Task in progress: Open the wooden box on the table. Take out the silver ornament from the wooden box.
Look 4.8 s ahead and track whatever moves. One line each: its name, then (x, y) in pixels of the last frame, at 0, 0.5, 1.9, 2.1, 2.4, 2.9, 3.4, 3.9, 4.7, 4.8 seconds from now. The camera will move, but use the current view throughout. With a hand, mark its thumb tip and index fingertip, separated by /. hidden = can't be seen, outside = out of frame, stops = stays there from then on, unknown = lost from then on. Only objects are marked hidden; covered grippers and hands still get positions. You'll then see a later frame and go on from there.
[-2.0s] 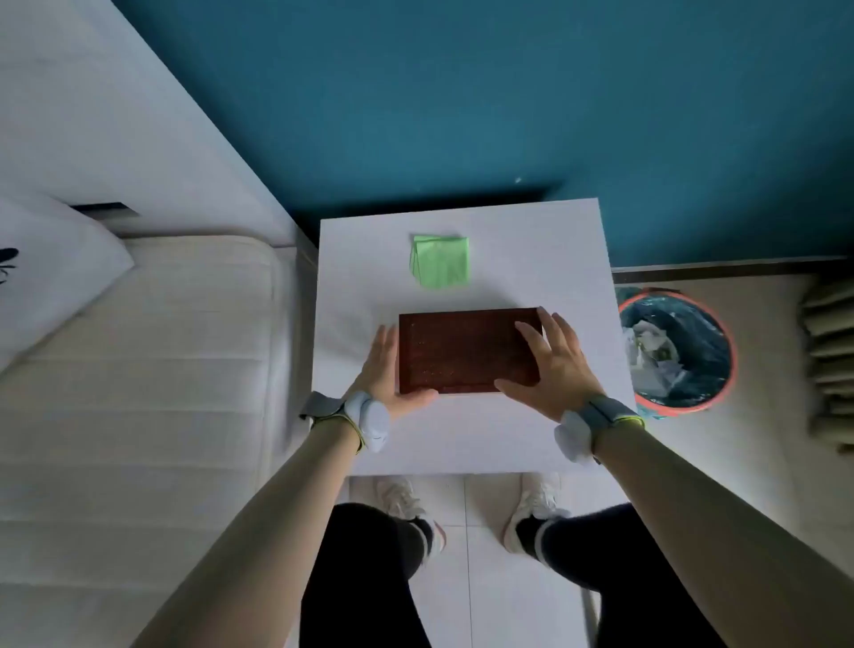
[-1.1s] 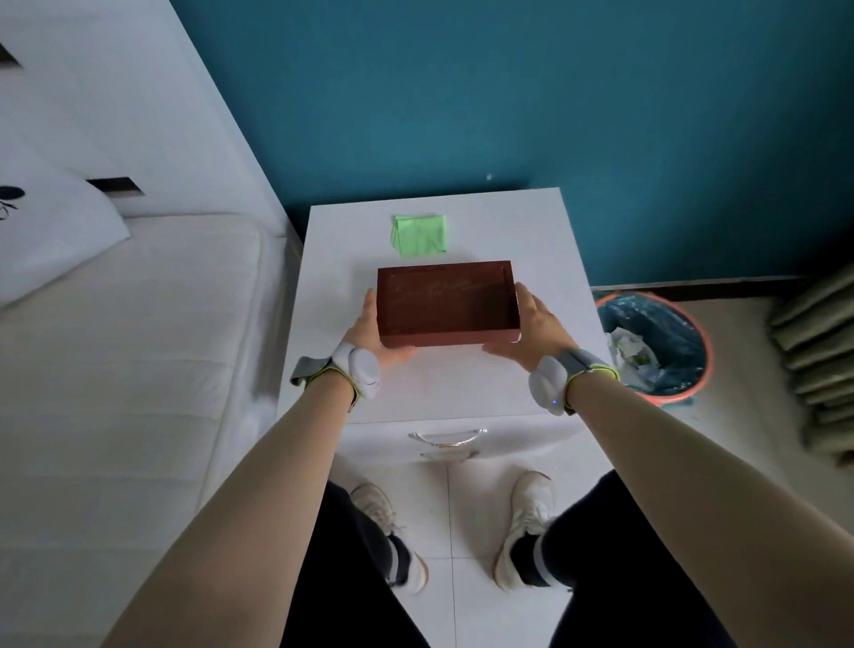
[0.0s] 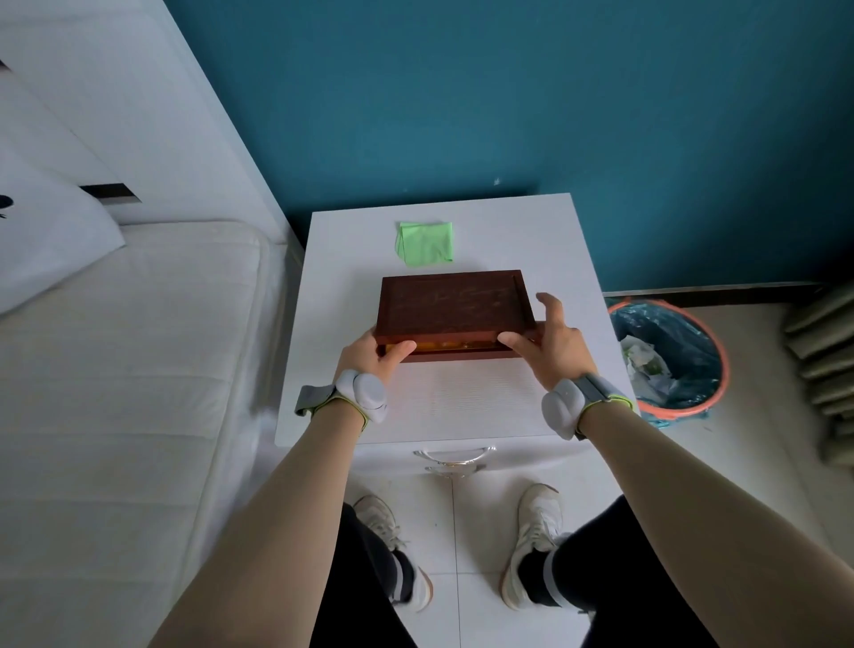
dark wooden box with orange lining: (455, 314) (455, 314) (463, 294) stops
green cloth: (426, 243) (426, 243) (426, 243) (426, 243) (426, 243) (426, 243) (426, 243) (394, 234) (425, 341) (438, 352)
left hand: (410, 340)/(398, 328) (411, 349)/(399, 330) (415, 348)/(403, 341) (417, 346)/(404, 342) (418, 345)/(405, 338) (369, 254)/(374, 248) (382, 263)/(376, 239) (365, 262)/(373, 258) (398, 335)/(405, 326) (413, 347)/(419, 333)
right hand: (498, 331)/(537, 294) (500, 339)/(525, 289) (515, 239)/(533, 248) (514, 238)/(532, 242) (515, 257)/(527, 244) (552, 278)/(538, 261) (552, 281)/(539, 270) (554, 288)/(544, 271) (454, 350)/(458, 326) (456, 356)/(460, 334)

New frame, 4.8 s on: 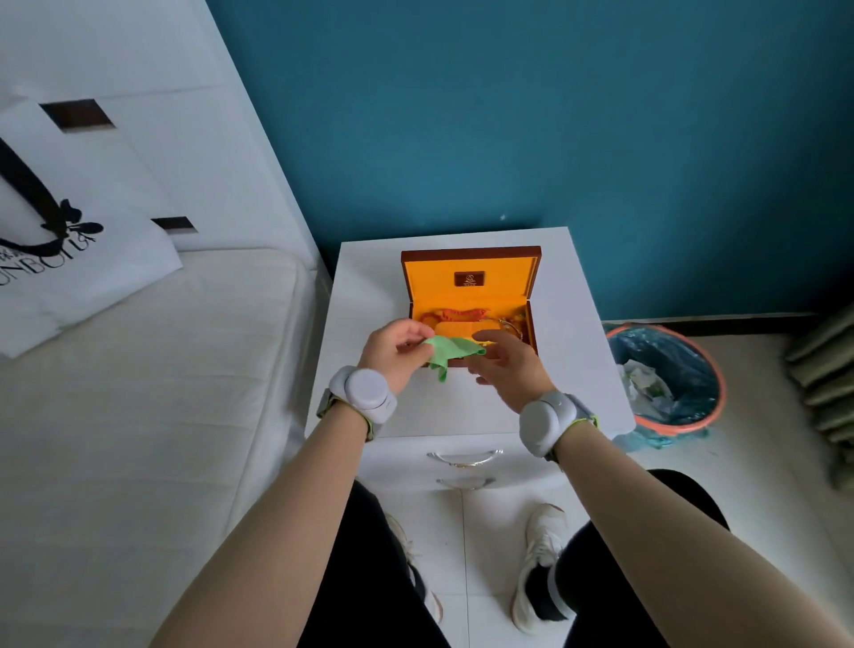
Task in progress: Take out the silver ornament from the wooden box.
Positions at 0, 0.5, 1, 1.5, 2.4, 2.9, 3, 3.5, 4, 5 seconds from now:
green cloth: (451, 351) (475, 403) (493, 408) (463, 426) (559, 409) (566, 407) (567, 406) (562, 403) (532, 398) (529, 402)
silver bangle ornament: (508, 335) (508, 335) (508, 335) (508, 335) (508, 335) (515, 327) (514, 326) (523, 329) (505, 363) (506, 401)
left hand: (430, 347)/(435, 335) (474, 374)/(473, 386) (475, 366)/(488, 377) (475, 366)/(477, 380) (503, 347)/(507, 356) (520, 342)/(507, 357) (524, 346)/(504, 345) (518, 338)/(521, 347) (503, 363)/(522, 366) (499, 405)/(510, 416)
right hand: (466, 355)/(470, 339) (490, 362)/(500, 387) (491, 365)/(487, 376) (490, 383)/(483, 382) (588, 357)/(577, 362) (587, 356)/(580, 365) (587, 356)/(580, 365) (585, 353)/(578, 363) (557, 360)/(533, 366) (540, 389)/(514, 380)

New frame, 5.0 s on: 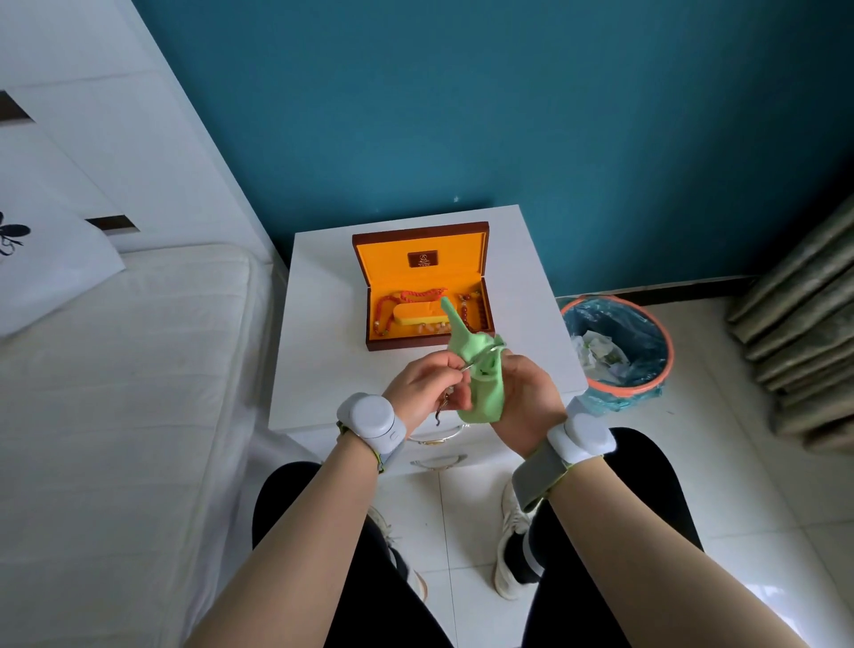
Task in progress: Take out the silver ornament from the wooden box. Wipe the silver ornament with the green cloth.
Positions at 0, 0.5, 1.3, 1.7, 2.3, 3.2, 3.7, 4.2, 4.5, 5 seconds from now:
green cloth: (480, 367) (477, 374) (482, 391) (482, 385) (477, 393) (493, 380) (481, 390) (478, 401) (489, 388) (474, 403)
silver bangle ornament: (462, 371) hidden hidden (477, 369) (480, 368) (484, 367) (476, 370) (479, 369) (481, 369) hidden
left hand: (455, 375)/(466, 384) (467, 356)/(468, 379) (477, 363)/(477, 384) (469, 366)/(476, 390) stops
right hand: (492, 355)/(467, 350) (481, 355)/(449, 358) (487, 351)/(463, 366) (487, 347)/(469, 356) (476, 357)/(462, 366) (499, 341)/(479, 351) (483, 350)/(466, 366) (473, 361)/(455, 377) (491, 348)/(473, 361) (472, 361)/(453, 380)

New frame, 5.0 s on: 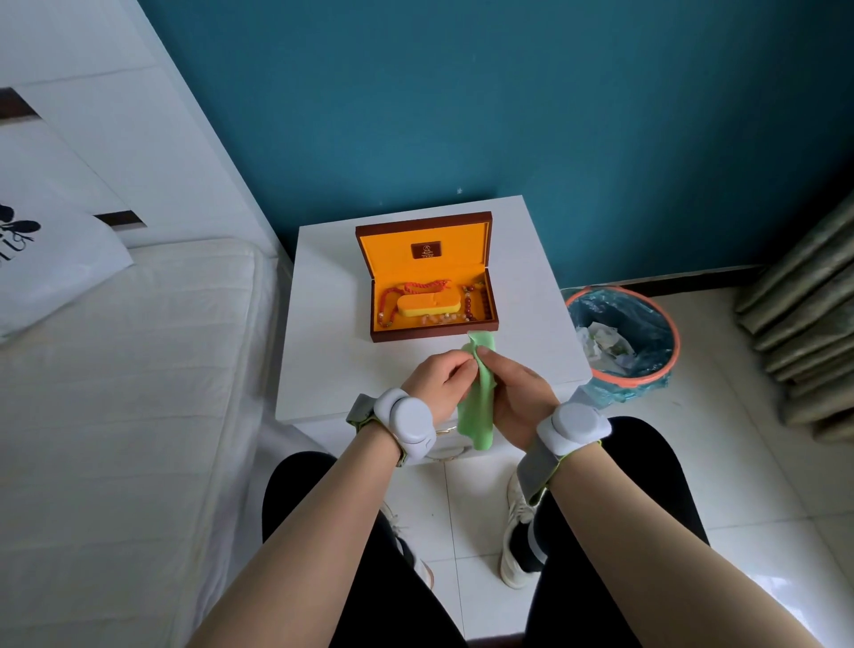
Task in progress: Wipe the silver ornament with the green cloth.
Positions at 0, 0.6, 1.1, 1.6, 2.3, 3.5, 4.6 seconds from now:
green cloth: (478, 391) (489, 380) (501, 364) (480, 388) (482, 386) (497, 363) (500, 375)
left hand: (474, 359)/(468, 384) (474, 359)/(476, 384) (472, 356)/(485, 378) (475, 354)/(469, 379) (476, 356)/(470, 383) (473, 356)/(486, 380) (483, 349)/(498, 375)
right hand: (475, 351)/(456, 369) (481, 346)/(472, 356) (506, 326)/(485, 337) (476, 347)/(459, 363) (479, 351)/(469, 368) (501, 335)/(456, 349) (497, 347)/(464, 383)

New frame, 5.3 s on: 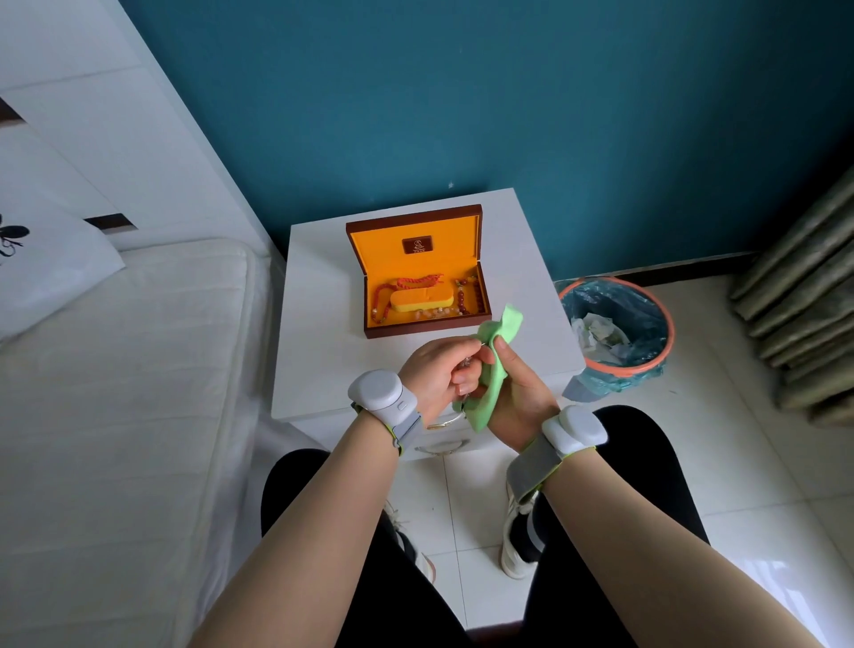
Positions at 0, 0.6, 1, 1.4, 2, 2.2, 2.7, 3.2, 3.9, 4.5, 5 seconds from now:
silver bangle ornament: (478, 353) (484, 348) (488, 349) (484, 353) (493, 350) (493, 350) (493, 351) (491, 352) hidden hidden (479, 378)
left hand: (475, 342)/(491, 366) (477, 344)/(491, 368) (472, 350)/(487, 373) (472, 350)/(487, 373) (476, 352)/(492, 374) (474, 350)/(488, 374) (476, 353)/(491, 375) (476, 356)/(491, 376) (474, 354)/(486, 377) (476, 356)/(490, 379) (476, 374)/(496, 378)
right hand: (490, 339)/(461, 376) (496, 337)/(465, 368) (504, 328)/(472, 348) (497, 338)/(471, 364) (512, 329)/(478, 356) (485, 345)/(467, 369) (516, 331)/(478, 362) (511, 328)/(482, 350) (497, 342)/(480, 374) (495, 344)/(479, 378) (521, 326)/(492, 345)

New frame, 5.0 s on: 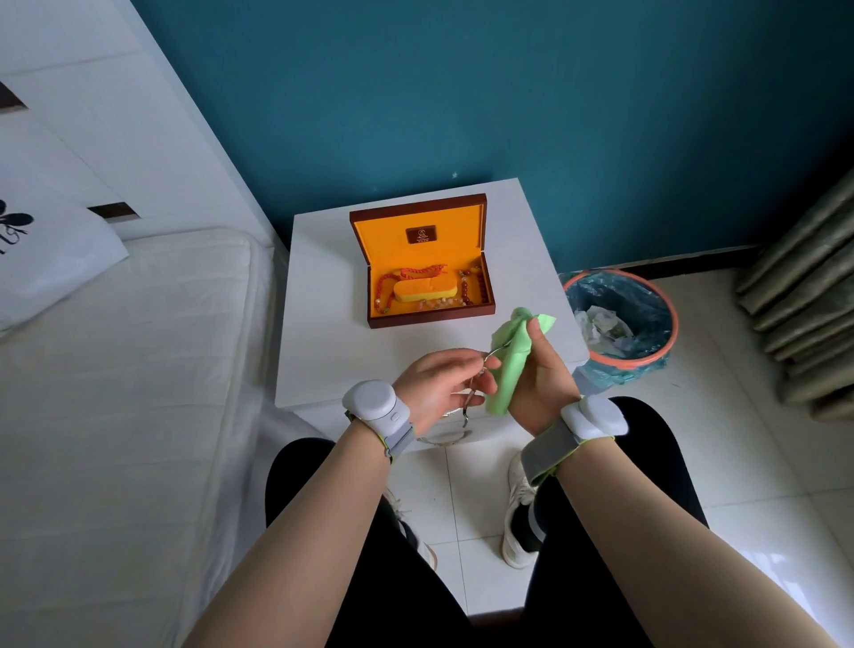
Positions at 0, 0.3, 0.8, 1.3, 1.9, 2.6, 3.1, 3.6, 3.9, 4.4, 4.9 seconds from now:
green cloth: (512, 355) (500, 372) (493, 379) (487, 383) (490, 387) (488, 386) (486, 387) (487, 377) stops
left hand: (479, 364)/(500, 368) (485, 371)/(499, 363) (488, 367)/(486, 364) (484, 368)/(483, 362) (486, 372)/(481, 367) (482, 369)/(479, 368) (479, 371)/(476, 368) (483, 374)/(478, 369) (474, 365)/(472, 361) (487, 373)/(482, 367) (485, 374)/(482, 368)
right hand: (526, 315)/(496, 334) (500, 333)/(473, 347) (491, 337)/(465, 344) (485, 347)/(464, 348) (484, 357)/(465, 354) (480, 353)/(458, 356) (479, 345)/(464, 354) (487, 330)/(463, 343) (474, 351)/(461, 353) (501, 328)/(462, 352) (491, 344)/(466, 351)

